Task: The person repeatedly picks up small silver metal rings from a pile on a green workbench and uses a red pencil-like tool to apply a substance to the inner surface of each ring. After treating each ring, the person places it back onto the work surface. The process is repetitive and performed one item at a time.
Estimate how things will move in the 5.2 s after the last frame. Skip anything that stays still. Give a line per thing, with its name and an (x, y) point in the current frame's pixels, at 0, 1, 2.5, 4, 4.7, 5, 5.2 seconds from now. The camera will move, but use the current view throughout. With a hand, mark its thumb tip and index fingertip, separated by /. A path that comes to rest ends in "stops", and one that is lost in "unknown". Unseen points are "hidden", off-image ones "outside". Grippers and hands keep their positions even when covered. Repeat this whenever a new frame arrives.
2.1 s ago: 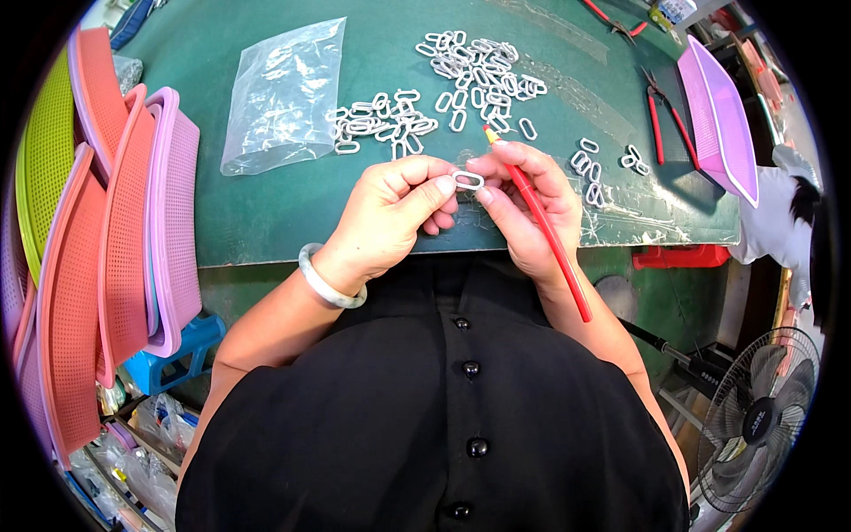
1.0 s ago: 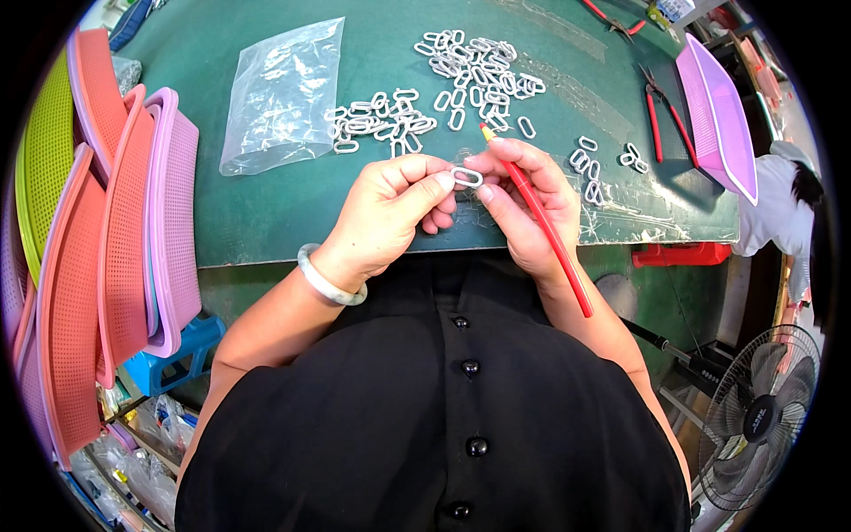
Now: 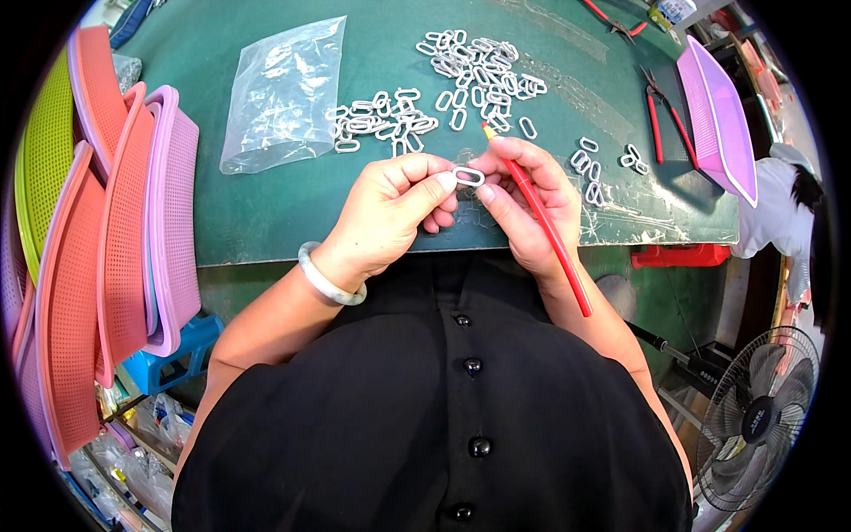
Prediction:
red pencil-like tool: (544, 217) (545, 217) (539, 226) (530, 223) (576, 208) (584, 186) (535, 176)
silver oval metal ring: (468, 177) (469, 178) (468, 181) (467, 175) (543, 144) hidden hidden
left hand: (449, 174)/(462, 180) (449, 175)/(462, 183) (449, 179)/(465, 172) (448, 167)/(458, 181) (462, 177)/(468, 193) (463, 185)/(470, 196) (458, 189)/(468, 198)
right hand: (483, 192)/(495, 140) (491, 188)/(497, 143) (484, 193)/(493, 152) (481, 194)/(482, 143) (548, 161)/(560, 127) (567, 147)/(579, 117) (536, 146)/(542, 116)

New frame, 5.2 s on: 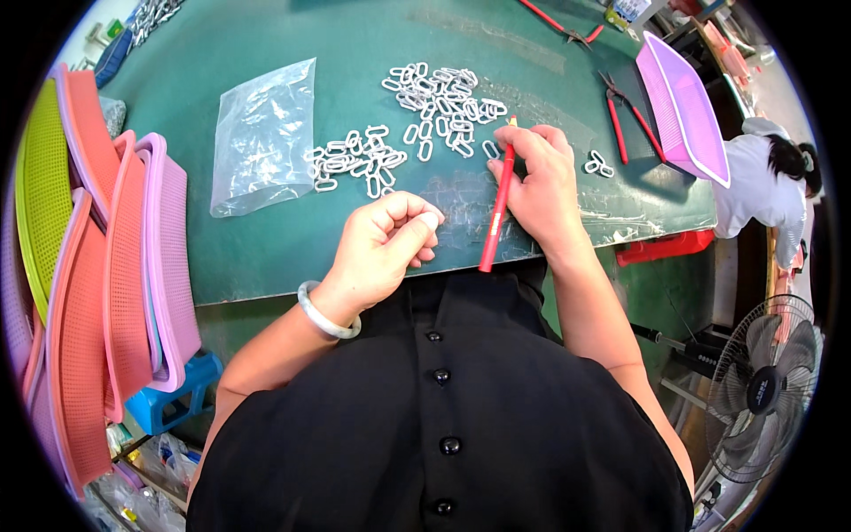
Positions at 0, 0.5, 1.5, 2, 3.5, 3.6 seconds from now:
red pencil-like tool: (503, 194) (500, 218) (466, 237) stops
silver oval metal ring: (491, 150) (470, 166) (431, 204) stops
left hand: (430, 216)/(440, 223) (425, 207)/(439, 206) (410, 216)/(416, 207) (410, 211)/(418, 213) (404, 205)/(418, 213) (404, 205)/(418, 213)
right hand: (501, 165)/(503, 137) (491, 179)/(490, 155) (449, 212)/(452, 187) (444, 216)/(447, 185) stops

